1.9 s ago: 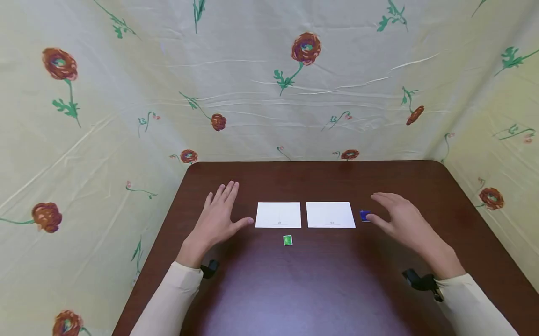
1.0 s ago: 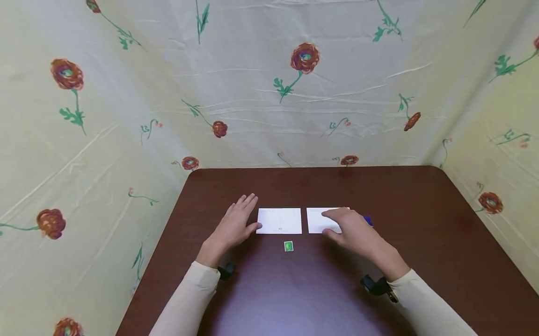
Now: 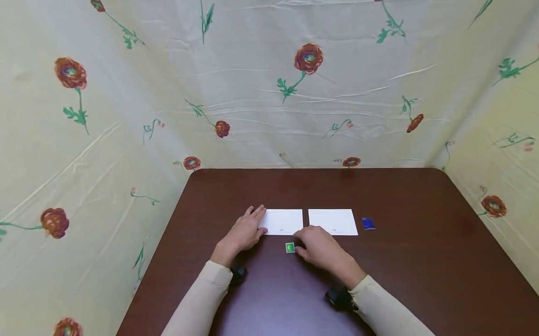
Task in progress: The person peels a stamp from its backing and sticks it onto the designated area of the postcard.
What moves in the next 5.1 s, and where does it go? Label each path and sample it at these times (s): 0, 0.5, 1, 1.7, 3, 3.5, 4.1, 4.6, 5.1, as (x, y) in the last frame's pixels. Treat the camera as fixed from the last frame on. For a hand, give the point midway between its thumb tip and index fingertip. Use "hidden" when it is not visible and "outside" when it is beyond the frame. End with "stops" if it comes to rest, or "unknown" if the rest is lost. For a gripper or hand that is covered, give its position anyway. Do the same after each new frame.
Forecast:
green postage stamp: (290, 248) (290, 248) (289, 250) (284, 243) (285, 224) (283, 226) stops
right hand: (287, 245) (285, 247) (284, 247) (282, 241) (282, 223) (281, 224) (279, 228) stops

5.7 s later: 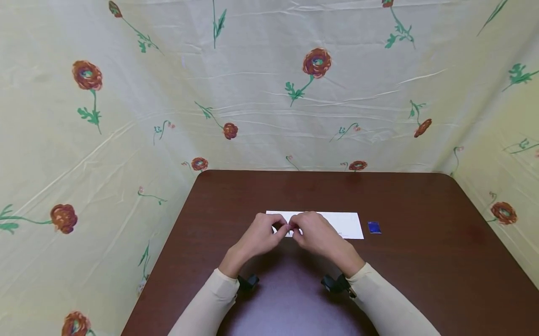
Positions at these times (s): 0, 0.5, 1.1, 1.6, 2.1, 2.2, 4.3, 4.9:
small white backing paper: hidden hidden hidden (292, 231) (298, 229) (298, 236) (293, 255) (293, 255)

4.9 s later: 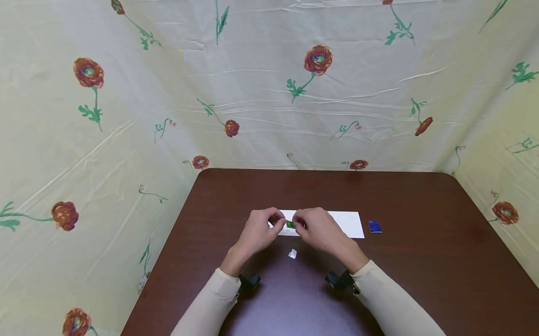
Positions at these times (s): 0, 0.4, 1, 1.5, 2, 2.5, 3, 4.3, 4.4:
green postage stamp: (291, 224) (293, 216) (299, 204) (302, 203) (304, 208) (304, 212) stops
left hand: (276, 221) (280, 214) (287, 202) (291, 203) (293, 207) (293, 211) stops
right hand: (287, 225) (290, 215) (295, 203) (297, 205) (300, 208) (300, 211) stops

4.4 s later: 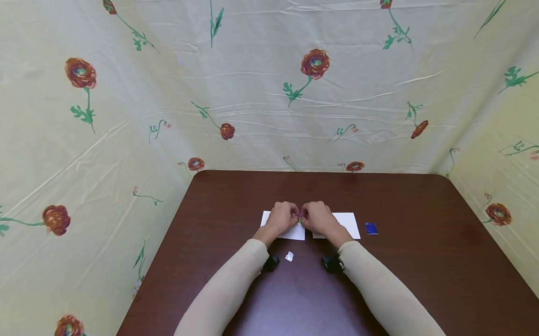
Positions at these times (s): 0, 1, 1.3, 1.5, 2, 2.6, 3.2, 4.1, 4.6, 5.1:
left hand: (289, 216) (288, 218) (288, 218) (288, 218) (287, 213) (299, 211) (309, 220) (311, 225) stops
right hand: (295, 218) (293, 218) (293, 218) (293, 219) (296, 214) (314, 205) (339, 204) (361, 225) stops

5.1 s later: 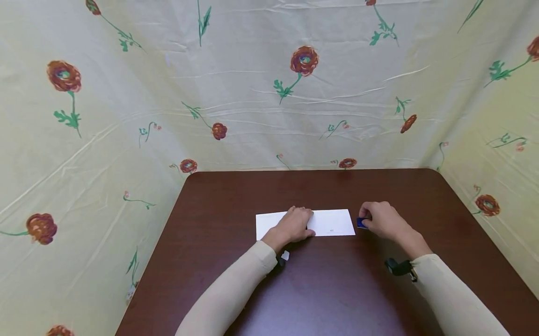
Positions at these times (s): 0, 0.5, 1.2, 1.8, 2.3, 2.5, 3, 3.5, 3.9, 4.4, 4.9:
blue postage stamp: (361, 223) (349, 225) (328, 231) (322, 233) (320, 233) stops
left hand: (305, 223) (306, 220) (317, 226) (312, 229) (309, 228) stops
right hand: (354, 220) (342, 222) (321, 229) (319, 232) (314, 235) (313, 235) (313, 234) (313, 234) (312, 234) (314, 231) (323, 227)

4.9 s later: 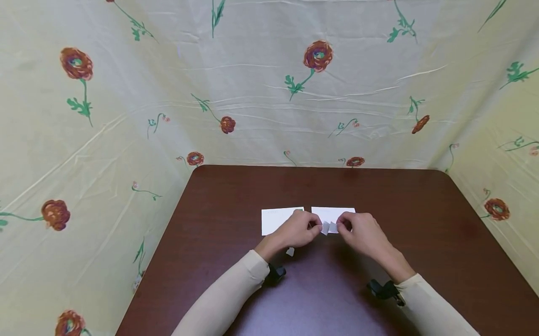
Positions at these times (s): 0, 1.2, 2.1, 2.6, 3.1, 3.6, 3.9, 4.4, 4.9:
blue postage stamp: (325, 228) (324, 224) (325, 225) (325, 225) (329, 225) (334, 219) (341, 211) (348, 206) (351, 208)
larger white backing paper: (333, 228) (333, 255) stops
left hand: (313, 228) (311, 225) (314, 226) (314, 226) (316, 222) (320, 215) (327, 208) (334, 203) (338, 207)
right hand: (330, 225) (327, 248) (319, 231) (319, 231) (325, 226) (331, 217) (338, 209) (344, 204) (346, 206)

